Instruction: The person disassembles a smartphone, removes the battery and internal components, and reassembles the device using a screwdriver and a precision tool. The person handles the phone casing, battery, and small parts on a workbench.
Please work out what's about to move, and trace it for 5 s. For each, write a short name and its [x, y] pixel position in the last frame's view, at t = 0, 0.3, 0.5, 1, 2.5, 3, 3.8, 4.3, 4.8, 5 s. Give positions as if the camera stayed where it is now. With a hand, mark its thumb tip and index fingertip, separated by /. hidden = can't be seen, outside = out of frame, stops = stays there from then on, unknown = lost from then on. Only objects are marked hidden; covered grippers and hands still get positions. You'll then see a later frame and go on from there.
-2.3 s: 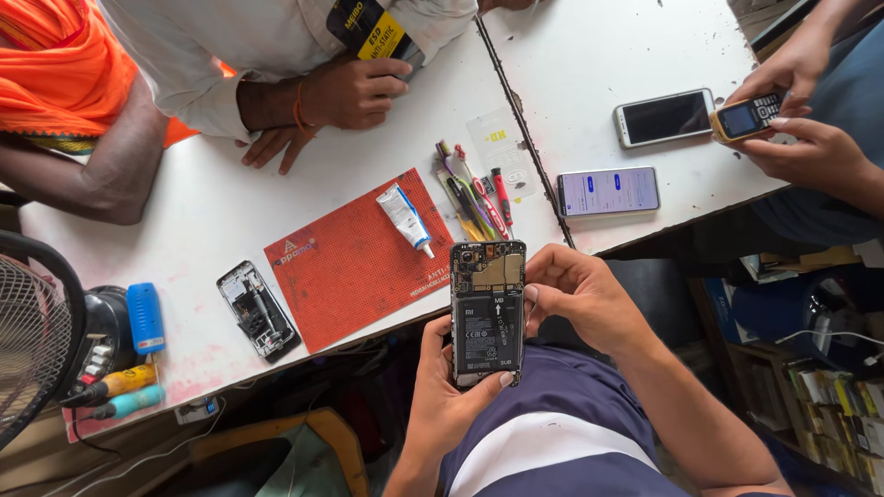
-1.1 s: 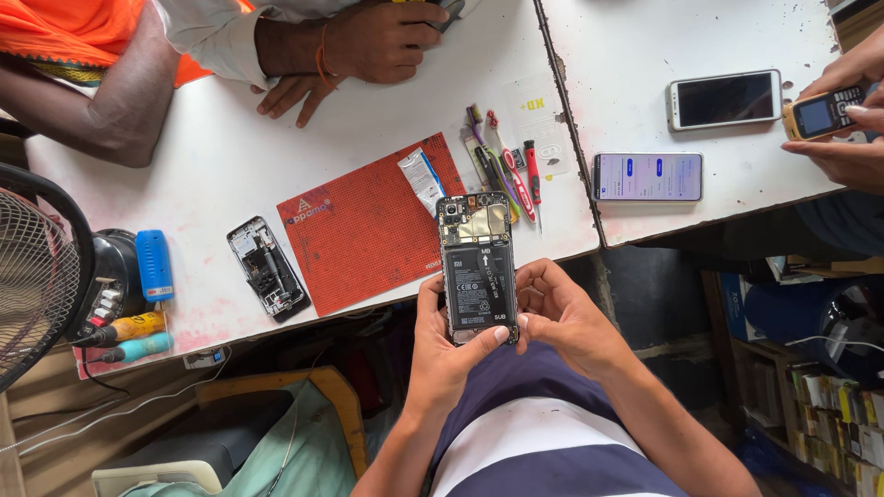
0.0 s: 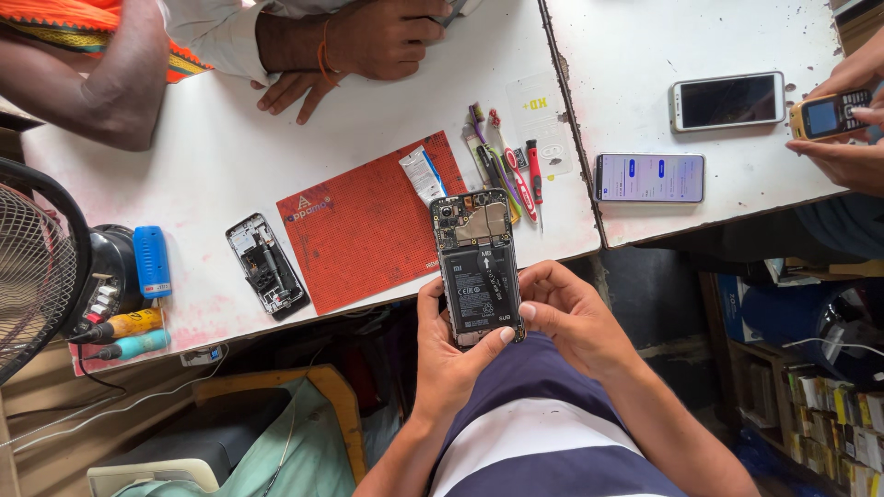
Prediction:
opened smartphone with exposed battery: [478, 268] [470, 269] [468, 273] [470, 275] [519, 312] [507, 298] [423, 307] [439, 333] [445, 325] [452, 328]
left hand: [507, 329]/[464, 276] [504, 330]/[459, 282] [502, 329]/[456, 284] [498, 328]/[455, 285] [530, 365]/[495, 320] [525, 358]/[486, 304] [351, 306]/[403, 270] [396, 315]/[422, 247] [412, 307]/[428, 247] [430, 312]/[433, 261]
right hand: [529, 311]/[521, 287] [525, 316]/[523, 297] [521, 312]/[521, 299] [512, 312]/[520, 301] [551, 291]/[546, 255] [553, 280]/[539, 253] [478, 344]/[463, 328] [483, 361]/[465, 357] [484, 346]/[467, 342] [501, 322]/[491, 312]

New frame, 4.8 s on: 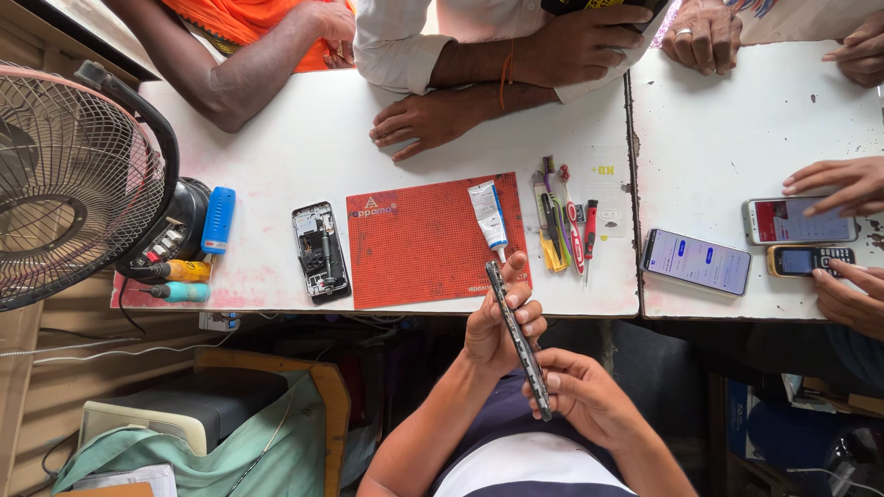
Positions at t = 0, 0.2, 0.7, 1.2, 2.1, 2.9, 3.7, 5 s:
opened smartphone with exposed battery: [518, 340] [527, 344] [546, 361] stops
left hand: [497, 309]/[523, 256] [512, 320]/[521, 272] [553, 350]/[539, 303] [556, 348]/[541, 303] [556, 348]/[540, 309] [560, 347]/[544, 314] stops
right hand: [550, 374]/[530, 366] [575, 353]/[565, 340] [572, 368]/[569, 361] [576, 366]/[572, 360] stops

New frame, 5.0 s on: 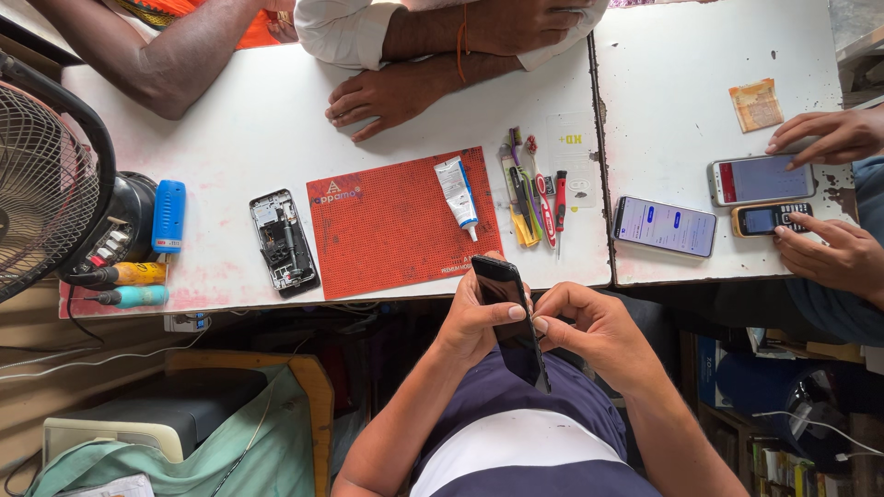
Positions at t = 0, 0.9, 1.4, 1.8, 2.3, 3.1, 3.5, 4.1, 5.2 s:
opened smartphone with exposed battery: [511, 323] [511, 323] [498, 313] [444, 315] [181, 263] [110, 143] [97, 124] [68, 121] [344, 192]
black ribbed plastic phone module: hidden hidden hidden hidden hidden outside outside outside [288, 177]
left hand: [522, 310]/[506, 279] [523, 310]/[507, 279] [506, 297]/[489, 266] [413, 298]/[417, 263] [67, 245]/[127, 187] outside outside outside outside
right hand: [541, 324]/[537, 322] [542, 322]/[538, 322] [543, 310]/[534, 313] [475, 325]/[459, 327] [256, 278]/[255, 275] [112, 159]/[127, 153] [93, 140]/[116, 130] [59, 162]/[86, 121] [19, 150]/[12, 135]

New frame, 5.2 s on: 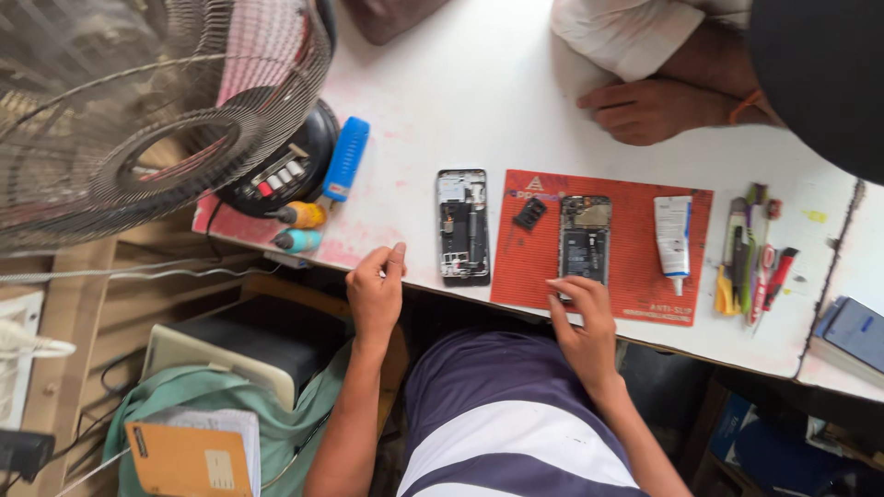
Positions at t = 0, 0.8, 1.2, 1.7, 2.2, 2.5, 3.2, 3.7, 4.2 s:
small flat black cover plate: [453, 224] [392, 253] [415, 249] [437, 259] [462, 296] [516, 319] [607, 332] [657, 309] [665, 309]
left hand: [403, 244]/[398, 262] [387, 268]/[382, 249] [408, 258]/[405, 250] [426, 263]/[424, 258] [424, 276]/[423, 268] [447, 277]/[442, 274] [604, 340]/[603, 323] [652, 317]/[653, 300] [657, 317]/[658, 301]
right hand: [551, 299]/[555, 283] [387, 263]/[381, 241] [408, 255]/[407, 242] [439, 260]/[440, 250] [475, 308]/[472, 298] [524, 326]/[526, 317] [619, 331]/[623, 316] [670, 311]/[670, 297] [687, 284]/[690, 270]

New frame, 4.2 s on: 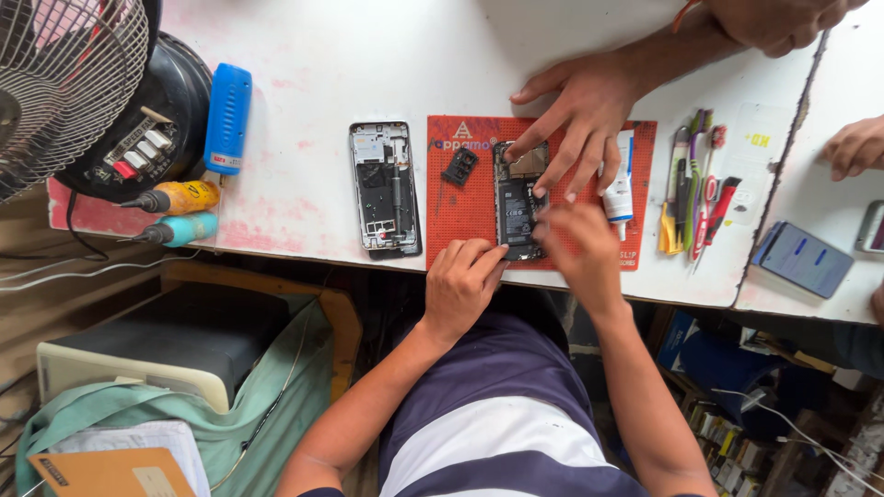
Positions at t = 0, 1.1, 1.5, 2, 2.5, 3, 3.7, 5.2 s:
small flat black cover plate: [521, 251] [531, 288] [573, 287] [573, 287] [534, 252] [509, 247] [488, 247] [512, 257]
left hand: [509, 262]/[507, 245] [520, 299]/[517, 283] [554, 301]/[564, 282] [557, 301]/[565, 283] [528, 265]/[533, 244] [508, 255]/[509, 235] [484, 253]/[491, 232] [503, 267]/[502, 247]
right hand: [535, 222]/[535, 204] [550, 279]/[551, 263] [599, 373]/[692, 352] [610, 314]/[643, 284] [536, 257]/[531, 231] [503, 243]/[503, 220] [485, 246]/[482, 230] [529, 253]/[519, 233]

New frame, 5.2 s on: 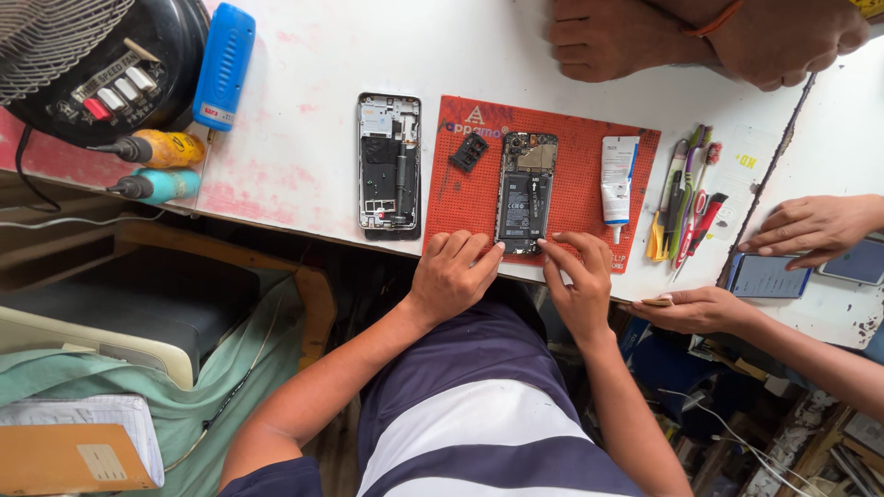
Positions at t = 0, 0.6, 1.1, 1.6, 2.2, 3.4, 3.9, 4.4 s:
small flat black cover plate: [518, 244] [545, 249] [551, 260] hidden hidden hidden hidden hidden
dark precision screwdriver: [402, 170] [402, 170] [402, 170] [402, 170] [405, 179] [570, 281] [565, 276] [553, 273]
left hand: [509, 253]/[511, 235] [540, 266]/[538, 248] [446, 227]/[442, 220] [428, 214]/[426, 209] [341, 246]/[324, 244] [563, 316]/[547, 310] [577, 301]/[586, 299] [555, 286]/[580, 273]
right hand: [535, 243]/[530, 222] [544, 257]/[543, 231] [571, 268]/[573, 249] [520, 281]/[503, 259] [402, 229]/[369, 218] [624, 345]/[731, 362] [627, 310]/[682, 309] [606, 297]/[677, 307]

